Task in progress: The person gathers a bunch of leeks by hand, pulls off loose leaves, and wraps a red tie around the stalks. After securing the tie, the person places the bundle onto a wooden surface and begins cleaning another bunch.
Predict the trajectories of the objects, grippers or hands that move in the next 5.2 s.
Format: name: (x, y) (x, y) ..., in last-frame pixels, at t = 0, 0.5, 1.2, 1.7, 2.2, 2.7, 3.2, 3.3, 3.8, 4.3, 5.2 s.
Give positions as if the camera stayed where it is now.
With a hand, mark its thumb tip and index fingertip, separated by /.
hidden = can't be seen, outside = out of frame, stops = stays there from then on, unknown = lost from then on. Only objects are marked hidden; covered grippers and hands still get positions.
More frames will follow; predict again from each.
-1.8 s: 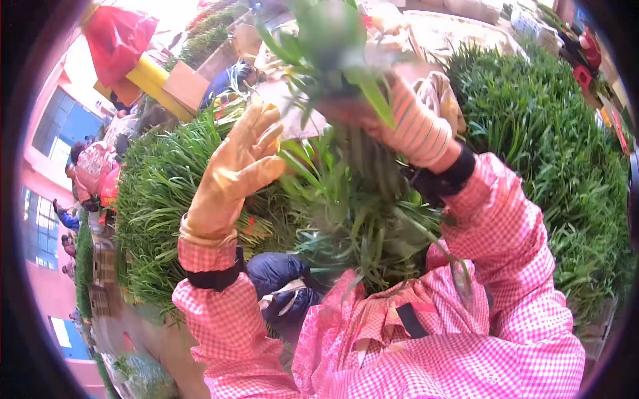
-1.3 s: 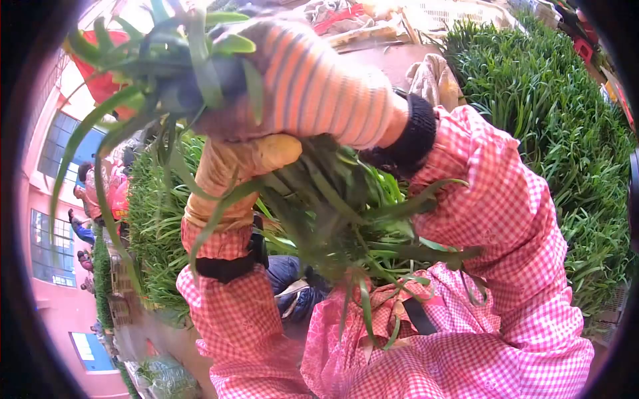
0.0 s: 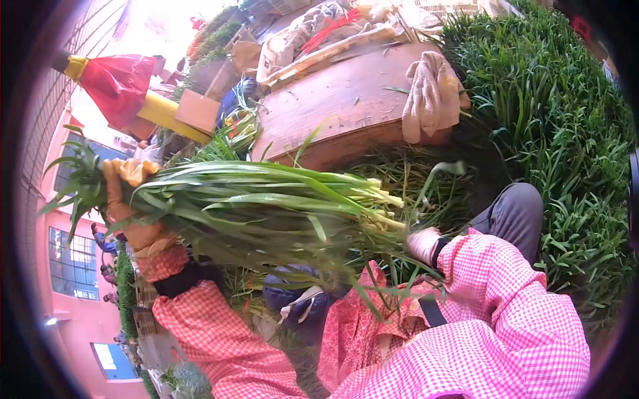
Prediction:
bunch of green leeks: (240, 204) (233, 236) (219, 243) (229, 219) (226, 202) (197, 188) (203, 182) (201, 179) (212, 164) (209, 155) (216, 158)
left hand: (106, 157)/(122, 172) (127, 237)/(123, 244) (69, 206)/(77, 212) (89, 176)/(98, 161) (87, 170)/(102, 150) (65, 176)/(72, 157) (61, 151)/(74, 134) (58, 152)/(70, 138) (67, 127)/(80, 117) (64, 124)/(77, 111) (62, 120)/(75, 108)
right hand: (416, 242)/(414, 235) (437, 239)/(436, 236) (269, 224)/(254, 180) (411, 251)/(417, 247) (351, 228)/(343, 212) (400, 241)/(399, 223) (384, 249)/(372, 238) (397, 243)/(390, 230) (328, 276)/(314, 251) (358, 242)/(356, 199) (332, 239)/(327, 203)

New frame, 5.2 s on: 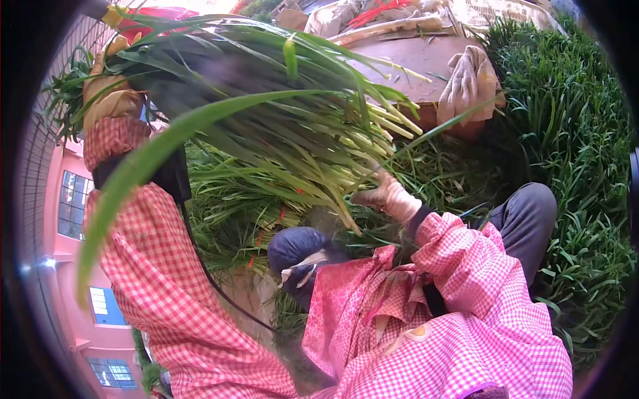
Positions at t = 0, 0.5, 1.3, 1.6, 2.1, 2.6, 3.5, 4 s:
bunch of green leeks: (255, 98) (274, 75) (258, 87) (265, 84) (267, 97) (262, 103) (286, 255) (289, 257)
left hand: (108, 40)/(123, 32) (111, 32)/(127, 27) (123, 25)/(134, 24) (125, 22)/(135, 21) (124, 20)/(134, 19) (128, 19)/(136, 19) (201, 312)/(208, 302) (222, 316)/(229, 305)
right hand: (353, 197)/(353, 163) (357, 241)/(353, 195) (371, 219)/(361, 197) (363, 180)/(351, 174) (341, 201)/(335, 179) (335, 217)/(326, 200) (397, 189)/(395, 181) (375, 202)/(383, 186)

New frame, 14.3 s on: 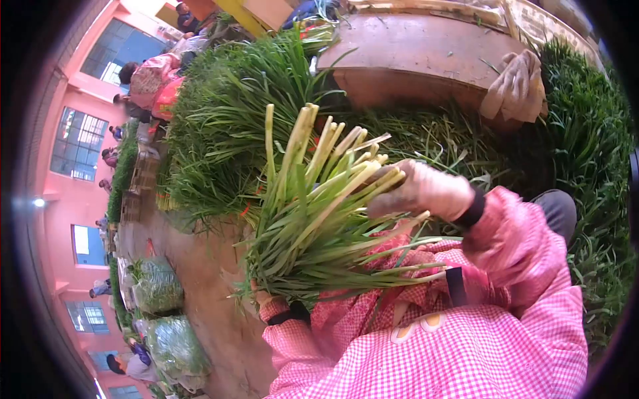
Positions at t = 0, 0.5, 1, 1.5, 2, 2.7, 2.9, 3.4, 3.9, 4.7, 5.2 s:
bunch of green leeks: (318, 221) (310, 227) (306, 230) (309, 234) (316, 228) (319, 228) (326, 225) (318, 225) (315, 225) (312, 223) (322, 232)
right hand: (374, 213)/(355, 198) (454, 178)/(448, 165) (360, 243)/(348, 236) (365, 269)/(360, 257) (428, 226)/(417, 201) (396, 175)/(386, 178) (497, 127)/(482, 130) (375, 267)/(386, 258) (467, 201)/(461, 200) (409, 281)/(406, 276) (439, 198)/(426, 170)

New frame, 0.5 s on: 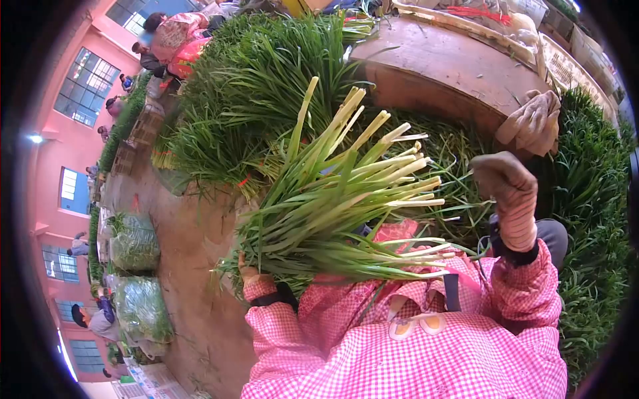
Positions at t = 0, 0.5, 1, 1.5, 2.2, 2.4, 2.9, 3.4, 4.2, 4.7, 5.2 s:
bunch of green leeks: (328, 201) (315, 207) (319, 211) (328, 206) (331, 206) (328, 209) (321, 207) (318, 207) (323, 201) (322, 216) (315, 219)
right hand: (480, 179)/(477, 167) (382, 224)/(371, 215) (386, 249)/(382, 236) (454, 217)/(450, 190) (432, 164)/(421, 165) (520, 147)/(505, 147) (386, 253)/(396, 247) (490, 201)/(484, 200) (420, 271)/(418, 265) (461, 196)/(456, 168) (424, 220)/(433, 202)

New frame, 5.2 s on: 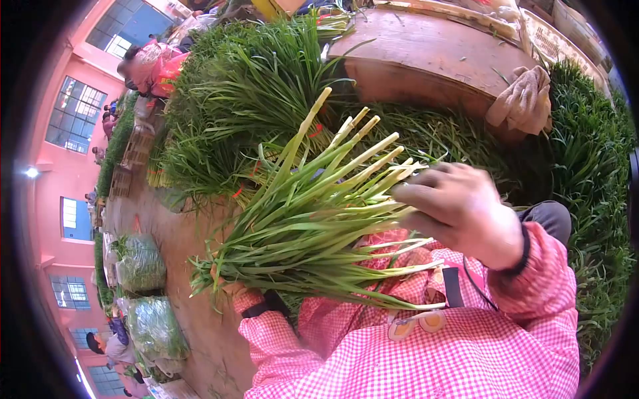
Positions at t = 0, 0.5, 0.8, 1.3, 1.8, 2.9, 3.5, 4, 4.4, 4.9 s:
bunch of green leeks: (310, 224) (309, 229) (311, 230) (300, 228) (316, 231) (315, 232) (322, 230) (327, 230) (317, 230) (322, 238)
left hand: (212, 265)/(220, 247) (215, 269)/(215, 257) (212, 269)/(219, 254) (213, 271)/(221, 258) (215, 266)/(222, 253) (222, 263)/(229, 251) (226, 264)/(234, 253) stops
right hand: (408, 224)/(417, 203) (396, 211)/(386, 205) (484, 170)/(485, 170) (354, 199)/(357, 176) (468, 145)/(463, 137) (409, 182)/(392, 144) (411, 204)/(402, 191) (427, 204)/(414, 191) (396, 250)/(386, 241) (434, 199)/(419, 187)

